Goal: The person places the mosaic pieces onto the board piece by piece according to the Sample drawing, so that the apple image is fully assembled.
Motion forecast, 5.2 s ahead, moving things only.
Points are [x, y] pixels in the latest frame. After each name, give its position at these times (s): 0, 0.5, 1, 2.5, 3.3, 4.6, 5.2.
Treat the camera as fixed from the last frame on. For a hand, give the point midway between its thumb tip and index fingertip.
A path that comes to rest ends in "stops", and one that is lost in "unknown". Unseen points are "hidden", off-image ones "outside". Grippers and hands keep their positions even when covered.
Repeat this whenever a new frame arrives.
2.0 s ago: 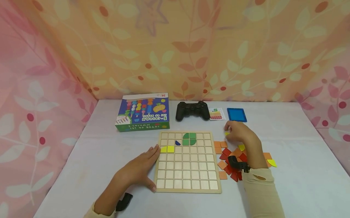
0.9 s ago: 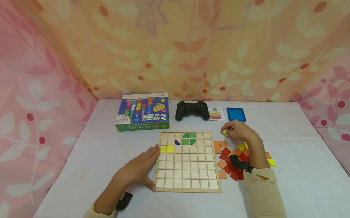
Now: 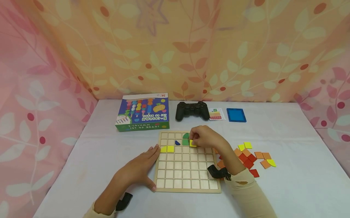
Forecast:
yellow square tile: [192, 144] [178, 149] stops
yellow square tile: [241, 147] [241, 147] [241, 147] hidden [236, 141] [201, 142] [186, 150]
right hand: [192, 143] [177, 148] [176, 149] [239, 148] [233, 144] [201, 140] [185, 149]

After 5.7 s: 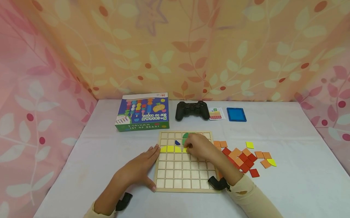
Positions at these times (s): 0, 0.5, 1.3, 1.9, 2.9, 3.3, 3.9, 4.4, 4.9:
yellow square tile: [250, 145] [250, 145] [250, 145] [238, 143] [195, 150] stops
right hand: [185, 150] [191, 148] [249, 148] [236, 146] [193, 153] [191, 153] [236, 154] [273, 167] [273, 164]

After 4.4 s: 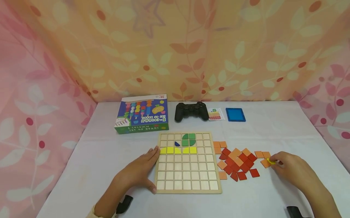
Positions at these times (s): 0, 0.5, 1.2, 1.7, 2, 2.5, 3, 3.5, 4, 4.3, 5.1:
yellow quarter-circle tile: [271, 162] [271, 162] [272, 163] [270, 161] [251, 157] [216, 152] [200, 149] stops
right hand: [273, 166] [273, 163] [271, 167] [269, 165] [248, 160] [213, 154] [198, 152] [196, 151] [220, 145] [216, 148] [216, 143]

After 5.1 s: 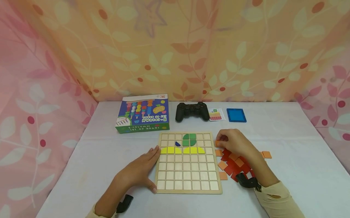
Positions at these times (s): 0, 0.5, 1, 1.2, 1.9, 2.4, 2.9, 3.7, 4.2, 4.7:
orange square tile: [218, 144] [197, 145] [164, 156] stops
orange square tile: [219, 153] [219, 153] [219, 153] [219, 153] [219, 153] [219, 153] [219, 151] [201, 152] [178, 157] [169, 158]
right hand: [216, 144] [194, 146] [162, 158] [161, 158] [170, 155] [215, 150] [216, 155] [198, 153] [176, 160] [168, 159]

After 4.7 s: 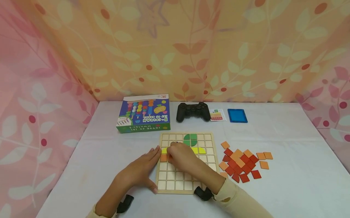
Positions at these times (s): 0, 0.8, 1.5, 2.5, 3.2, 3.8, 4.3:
orange square tile: [225, 145] [225, 145] hidden hidden [186, 155] [177, 158] [179, 158]
right hand: [169, 159] [164, 160] [201, 144] [218, 144] [184, 157] [175, 158] [195, 155]

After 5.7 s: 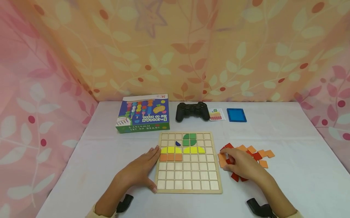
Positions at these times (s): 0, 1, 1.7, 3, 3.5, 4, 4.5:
orange square tile: [221, 157] [220, 158] [190, 157] [187, 158] stops
orange square tile: [223, 164] hidden hidden [221, 161] [221, 160] [207, 157] [193, 157]
right hand: [220, 162] [217, 161] [187, 160] [220, 161] [220, 164] [206, 158] [193, 159]

